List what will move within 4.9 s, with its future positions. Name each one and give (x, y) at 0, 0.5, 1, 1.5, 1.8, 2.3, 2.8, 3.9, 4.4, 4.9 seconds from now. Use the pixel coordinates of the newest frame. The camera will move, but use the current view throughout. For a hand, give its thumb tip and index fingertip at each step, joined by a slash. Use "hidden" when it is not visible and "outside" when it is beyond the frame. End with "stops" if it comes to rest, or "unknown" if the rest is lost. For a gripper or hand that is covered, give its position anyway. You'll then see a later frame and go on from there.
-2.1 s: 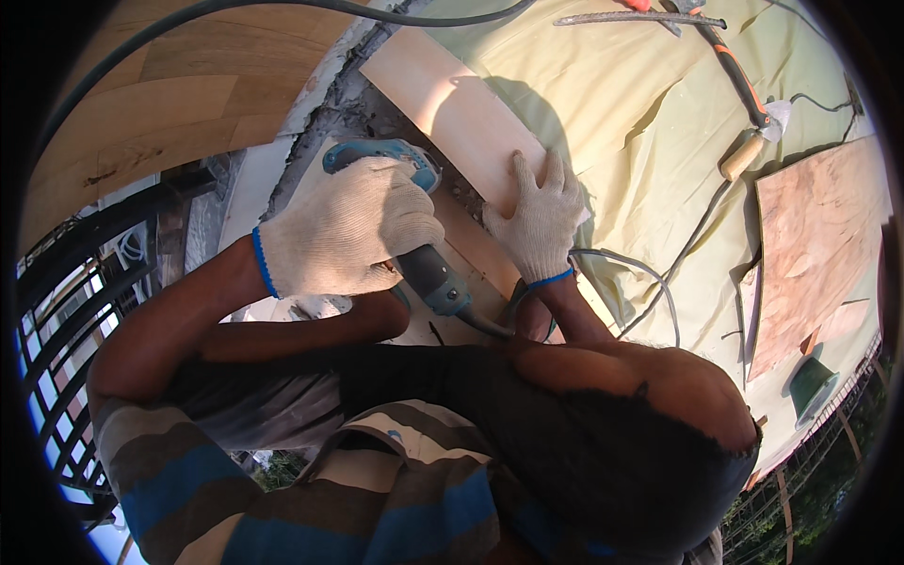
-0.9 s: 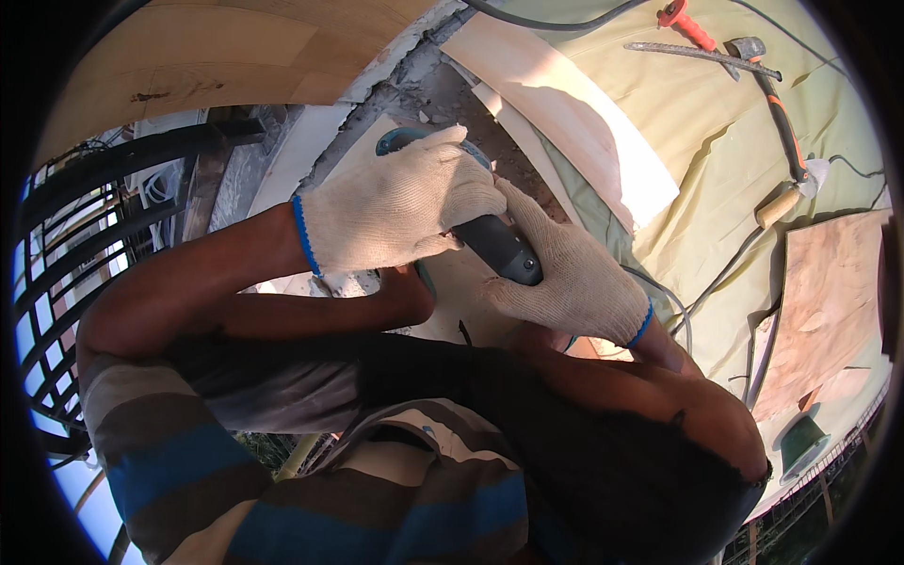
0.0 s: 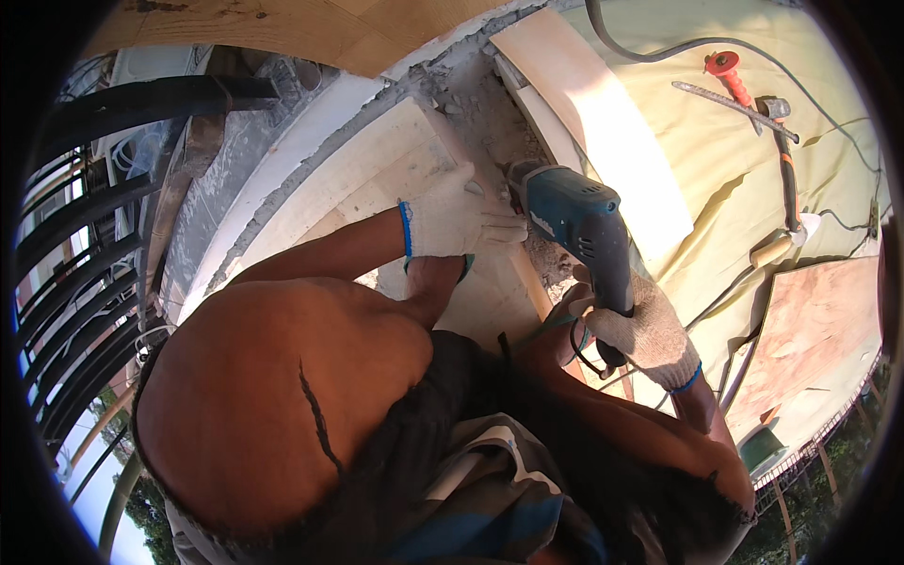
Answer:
teal corded hammer drill: (579, 219) (547, 215) (524, 230) (522, 214) (507, 193) (520, 163) (532, 147) (536, 139) stops
left hand: (470, 158)/(510, 209) (485, 160)/(544, 171) (464, 150)/(533, 168) (470, 151)/(519, 155) (471, 146)/(507, 143) (480, 129)/(515, 118) (461, 114)/(509, 102) (460, 113)/(518, 102) (447, 111)/(518, 120) (441, 88)/(507, 98)
right hand: (592, 309)/(586, 280) (570, 323)/(565, 286) (562, 340)/(564, 278) (568, 312)/(567, 257) (564, 288)/(560, 232) (555, 253)/(560, 224) (564, 229)/(565, 222) (558, 245)/(560, 208) (552, 210)/(553, 189) (549, 210)/(553, 198)

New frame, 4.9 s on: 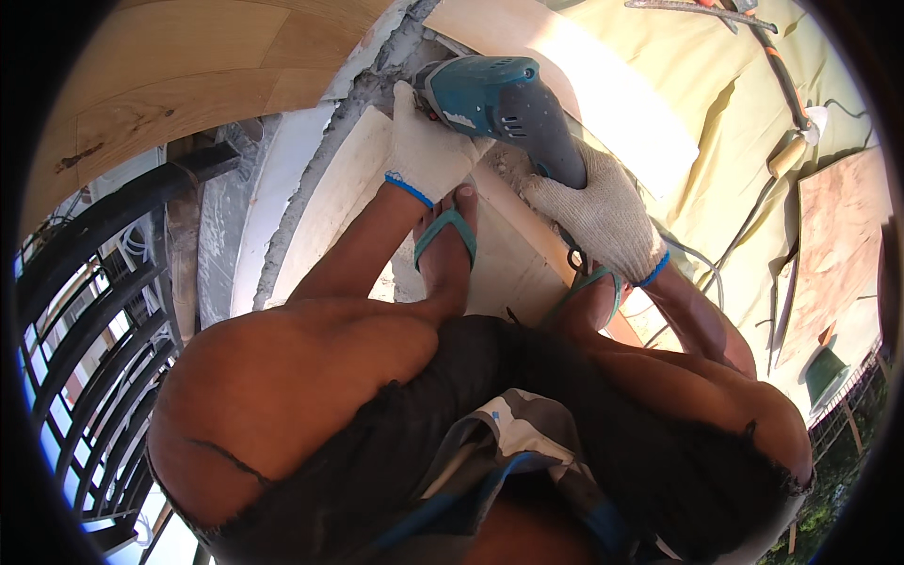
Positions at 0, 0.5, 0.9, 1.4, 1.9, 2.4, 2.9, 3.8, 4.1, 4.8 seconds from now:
teal corded hammer drill: (497, 103) (506, 98) (562, 136) (534, 162) (528, 169) (508, 168) (483, 135) (468, 102) (536, 164) (494, 129)
left hand: (396, 88)/(464, 74) (405, 74)/(478, 67) (435, 96)/(528, 95) (432, 115)/(506, 115) (427, 117)/(501, 118) (413, 124)/(498, 119) (395, 113)/(470, 97) (386, 88)/(467, 73) (450, 116)/(521, 122) (415, 101)/(487, 92)
right hand: (526, 176)/(532, 161) (536, 191)/(540, 183) (619, 243)/(613, 212) (592, 250)/(592, 230) (590, 247)/(578, 203) (579, 242)/(564, 193) (552, 199)/(534, 155) (523, 167)/(522, 140) (588, 245)/(583, 209) (551, 200)/(543, 165)

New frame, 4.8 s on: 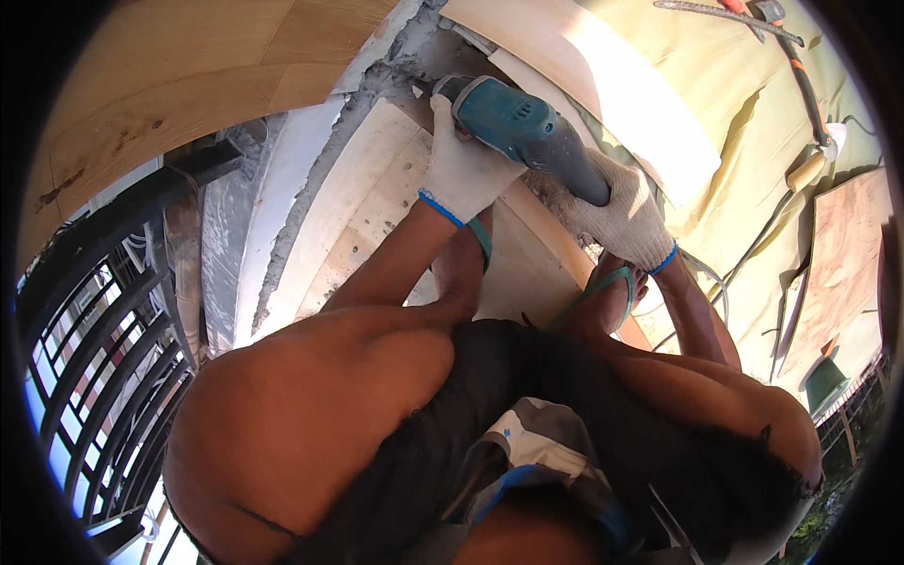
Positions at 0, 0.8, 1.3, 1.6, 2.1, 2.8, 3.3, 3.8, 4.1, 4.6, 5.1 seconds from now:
teal corded hammer drill: (514, 127) (492, 101) (488, 103) (485, 104) (481, 106) (501, 119) (490, 124) (501, 127) (495, 139) (515, 105) (508, 104)
left hand: (429, 94)/(506, 87) (406, 93)/(474, 73) (407, 88)/(474, 72) (410, 90)/(475, 72) (440, 112)/(453, 109) (490, 83)/(505, 85) (473, 72)/(498, 91) (477, 68)/(503, 86) (490, 63)/(500, 84) (511, 81)/(508, 81) (493, 81)/(499, 85)
right hand: (572, 206)/(563, 168) (540, 175)/(537, 142) (535, 174)/(534, 142) (531, 174)/(528, 143) (532, 189)/(529, 160) (512, 190)/(518, 165) (519, 185)/(518, 155) (526, 176)/(524, 150) (515, 165)/(519, 135) (542, 184)/(539, 152) (536, 185)/(537, 161)

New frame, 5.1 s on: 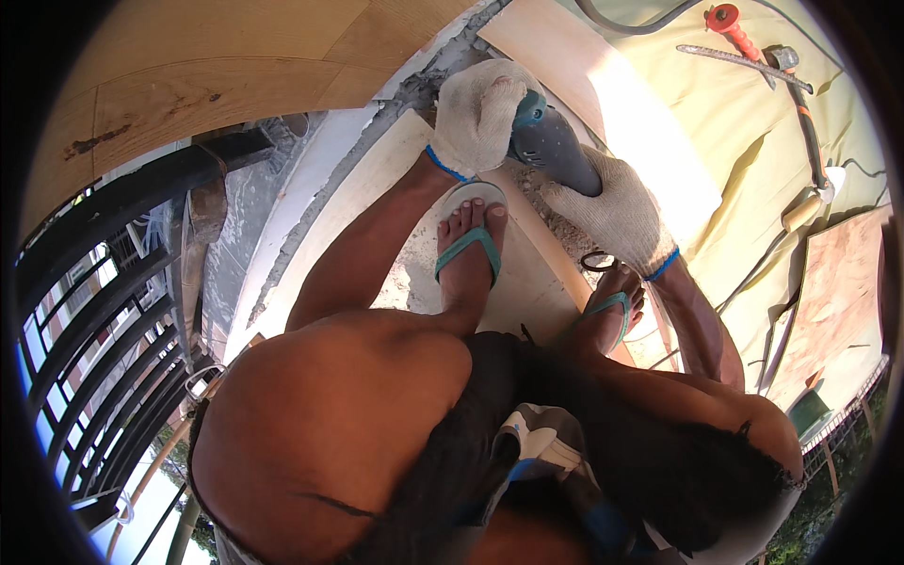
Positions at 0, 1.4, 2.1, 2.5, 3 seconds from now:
teal corded hammer drill: (534, 131) (528, 155) (534, 141) (528, 157) (605, 170)
left hand: (524, 108)/(528, 112) (529, 111)/(529, 121) (528, 103)/(528, 104) (515, 122)/(523, 103) (605, 136)/(612, 118)
right hand: (552, 211)/(553, 187) (549, 222)/(555, 209) (560, 213)/(565, 199) (549, 224)/(553, 200) (631, 243)/(618, 201)

